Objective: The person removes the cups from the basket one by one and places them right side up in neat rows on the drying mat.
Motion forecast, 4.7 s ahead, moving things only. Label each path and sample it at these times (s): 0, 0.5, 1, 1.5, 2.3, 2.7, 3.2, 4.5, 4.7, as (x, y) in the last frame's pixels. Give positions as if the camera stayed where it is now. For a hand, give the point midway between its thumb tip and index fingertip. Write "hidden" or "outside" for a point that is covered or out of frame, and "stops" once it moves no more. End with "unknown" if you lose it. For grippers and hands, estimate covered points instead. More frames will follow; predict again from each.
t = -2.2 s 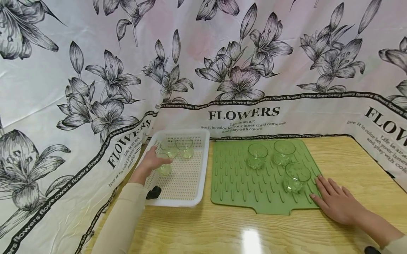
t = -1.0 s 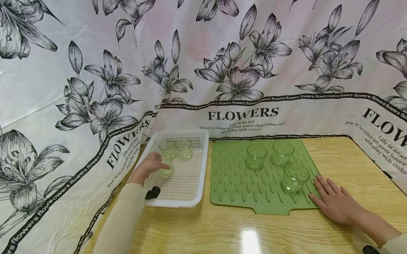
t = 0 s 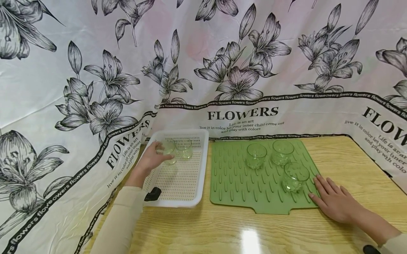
clear green glass cup: (168, 153) (173, 148) (182, 145) (190, 144) (207, 148) (216, 151) (230, 158) (258, 173) (259, 175)
left hand: (171, 149) (177, 143) (187, 141) (196, 141) (213, 144) (223, 147) (235, 153) (263, 169) (264, 171)

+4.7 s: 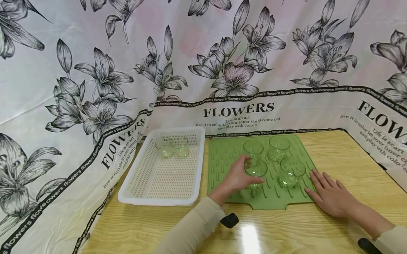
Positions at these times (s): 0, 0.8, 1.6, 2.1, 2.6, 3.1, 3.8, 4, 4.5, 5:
left hand: (260, 167) (264, 170) (265, 169) (265, 169) (260, 167) (247, 160) (206, 143) (190, 137) (170, 133) (165, 138)

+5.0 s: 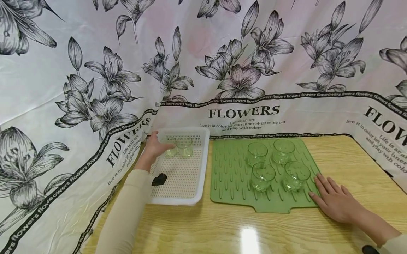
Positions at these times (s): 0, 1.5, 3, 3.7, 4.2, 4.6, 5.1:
clear green glass cup: (170, 148) (169, 147) (164, 135) (173, 130) (177, 129) (183, 130) (197, 132)
left hand: (170, 137) (171, 142) (167, 130) (176, 125) (182, 123) (188, 125) (201, 128)

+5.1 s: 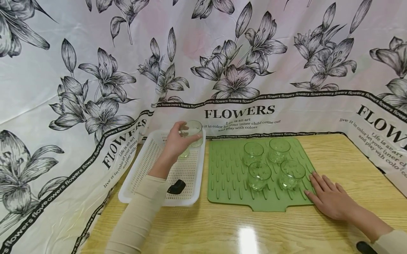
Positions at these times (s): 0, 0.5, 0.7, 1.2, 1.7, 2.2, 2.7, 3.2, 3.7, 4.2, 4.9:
clear green glass cup: (193, 133) (206, 138) (210, 141) (227, 147) (228, 153) (227, 155) stops
left hand: (197, 128) (210, 133) (214, 135) (230, 141) (231, 148) (229, 149) (229, 150) (228, 149) (216, 147) (192, 140) (180, 140)

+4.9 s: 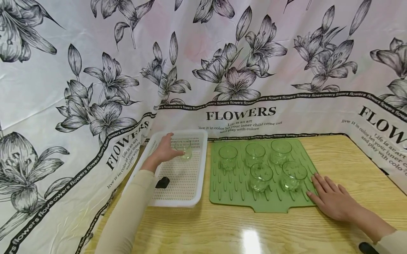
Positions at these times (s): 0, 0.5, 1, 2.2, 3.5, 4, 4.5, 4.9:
clear green glass cup: (184, 150) (184, 150) (184, 150) (184, 150) (184, 137) (189, 136) (193, 137) (201, 141)
left hand: (182, 142) (182, 141) (184, 142) (187, 145) (190, 131) (195, 131) (199, 132) (206, 136)

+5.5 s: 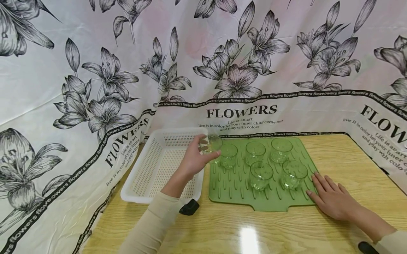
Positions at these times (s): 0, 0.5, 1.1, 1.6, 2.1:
clear green glass cup: (211, 147) (224, 158) (232, 169) (229, 175) (231, 175)
left hand: (216, 143) (228, 152) (236, 162) (233, 168) (235, 169)

